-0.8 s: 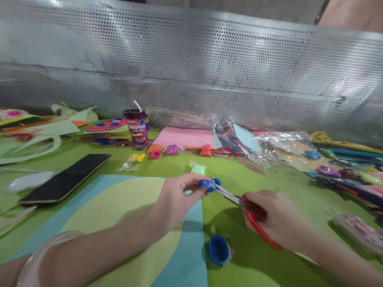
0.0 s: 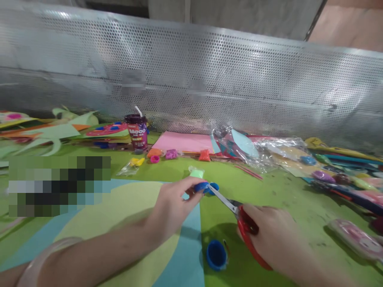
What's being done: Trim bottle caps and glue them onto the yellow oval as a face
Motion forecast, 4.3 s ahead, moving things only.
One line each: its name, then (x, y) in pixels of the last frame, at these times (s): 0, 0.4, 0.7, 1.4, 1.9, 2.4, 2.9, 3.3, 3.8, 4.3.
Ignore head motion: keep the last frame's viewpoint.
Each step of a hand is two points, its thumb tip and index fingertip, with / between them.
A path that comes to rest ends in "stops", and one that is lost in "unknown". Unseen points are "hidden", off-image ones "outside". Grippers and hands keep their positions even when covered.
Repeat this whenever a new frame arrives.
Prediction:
left hand: (201, 189)/(206, 186) (202, 186)/(205, 183) (205, 187)/(207, 184) (202, 190)/(206, 186) (205, 192)/(209, 188) stops
right hand: (246, 217)/(250, 227) (236, 224)/(243, 237) (237, 223)/(239, 231) (237, 221)/(242, 229) (238, 220)/(243, 227) (242, 219)/(245, 228) (241, 222)/(247, 234) (242, 228)/(247, 242) (244, 222)/(249, 231) (249, 219)/(250, 227)

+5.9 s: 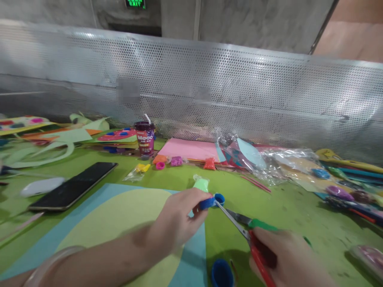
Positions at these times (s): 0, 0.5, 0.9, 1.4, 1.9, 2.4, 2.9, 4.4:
blue bottle cap with pink top: (207, 203) (207, 202) (207, 198) (210, 202) (215, 202) stops
red-handled scissors: (250, 238) (250, 241) (249, 239) (250, 233) (254, 226) (252, 226) (251, 228) (253, 225)
left hand: (205, 203)/(213, 201) (202, 202)/(212, 198) (204, 202)/(210, 198) (209, 205)/(217, 196) (218, 199)/(219, 202) stops
right hand: (255, 247)/(261, 262) (254, 260)/(265, 266) (251, 258)/(263, 263) (253, 237)/(256, 247) (260, 229)/(261, 236) (260, 225)/(260, 234) (257, 233)/(259, 247) (259, 229)/(261, 237)

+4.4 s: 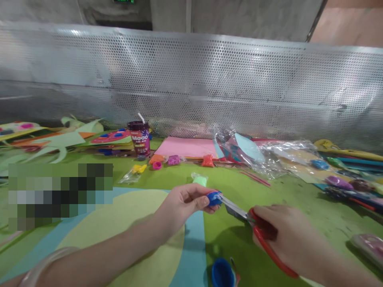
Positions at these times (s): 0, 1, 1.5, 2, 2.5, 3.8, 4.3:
blue bottle cap with pink top: (214, 199) (212, 199) (211, 199) (212, 198) (211, 200) (206, 186) (207, 191)
red-handled scissors: (253, 221) (255, 231) (253, 230) (252, 222) (253, 226) hidden hidden
left hand: (213, 198)/(216, 196) (212, 199)/(215, 196) (210, 198)/(215, 194) (210, 197)/(215, 196) (211, 203)/(217, 196) (205, 183)/(208, 181) (207, 188)/(214, 187)
right hand: (259, 225)/(262, 233) (257, 246)/(267, 254) (258, 250)/(273, 256) (262, 226)/(263, 235) (261, 228)/(262, 234) unknown

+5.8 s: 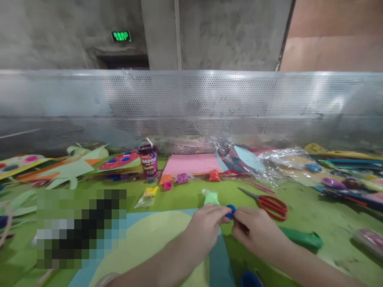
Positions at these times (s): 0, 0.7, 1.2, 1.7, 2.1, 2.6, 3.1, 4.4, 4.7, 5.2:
blue bottle cap with pink top: (230, 214) (232, 216) (233, 215) (214, 196) (212, 194) (208, 194) (209, 193) (211, 199) (211, 200) (212, 204)
red-handled scissors: (265, 203) (265, 203) (265, 203) (262, 202) (257, 199) (238, 201) (237, 207) (239, 214) stops
left hand: (223, 216)/(235, 213) (224, 216)/(239, 210) (223, 215)/(238, 208) (213, 194)/(215, 191) (211, 193)/(214, 189) (205, 190)/(207, 184) (206, 189)/(206, 190) (210, 191)/(212, 194) (210, 191)/(214, 199) (213, 194)/(215, 204)
right hand: (238, 221)/(238, 231) (240, 217)/(248, 233) (238, 214)/(250, 231) (261, 202)/(271, 208) (263, 202)/(267, 204) (239, 206)/(241, 200) (238, 210)/(237, 208) (243, 214)/(241, 214) stops

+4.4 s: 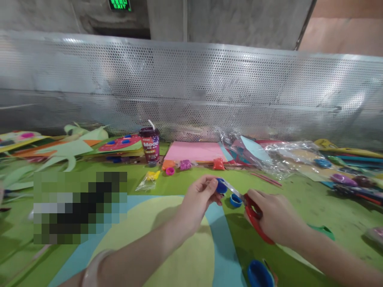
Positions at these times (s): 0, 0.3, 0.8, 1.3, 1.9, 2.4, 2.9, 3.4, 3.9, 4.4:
blue bottle cap with pink top: (220, 187) (220, 188) (220, 192) (224, 187) (223, 191) (220, 191) (216, 191) (217, 187) (211, 184) (217, 189)
red-handled scissors: (247, 204) (246, 204) (246, 203) (249, 200) (249, 203) (246, 202) (264, 202) (250, 209) (246, 198) (243, 204)
left hand: (220, 179)/(220, 182) (219, 178)/(222, 187) (222, 182)/(223, 192) (221, 180)/(221, 191) (218, 177)/(228, 204) (218, 177)/(217, 211) (216, 178)/(214, 210) (213, 177)/(225, 201) (207, 172)/(218, 196) (219, 182)/(225, 198)
right hand: (250, 204)/(248, 204) (251, 206)/(248, 205) (251, 204)/(250, 206) (251, 202)/(250, 202) (252, 206)/(252, 208) (248, 205)/(248, 205) (260, 193)/(264, 198) (254, 207)/(251, 204) (255, 199)/(249, 194) (252, 204)/(246, 199)

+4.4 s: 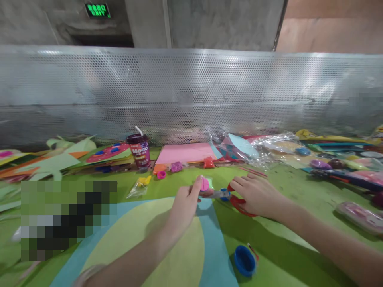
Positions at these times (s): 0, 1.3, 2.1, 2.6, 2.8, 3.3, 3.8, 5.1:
blue bottle cap with pink top: (204, 185) hidden (194, 190) (195, 189) (196, 184) (195, 187) stops
red-handled scissors: (231, 196) (236, 170) (227, 195) (227, 192) (228, 189) (229, 194) (228, 194) (228, 197)
right hand: (239, 195)/(234, 191) (240, 175)/(241, 172) (233, 196)/(230, 191) (234, 192)/(230, 190) (234, 188)/(232, 186) (233, 196)/(230, 191) (233, 195)/(229, 193) (232, 199)/(229, 198)

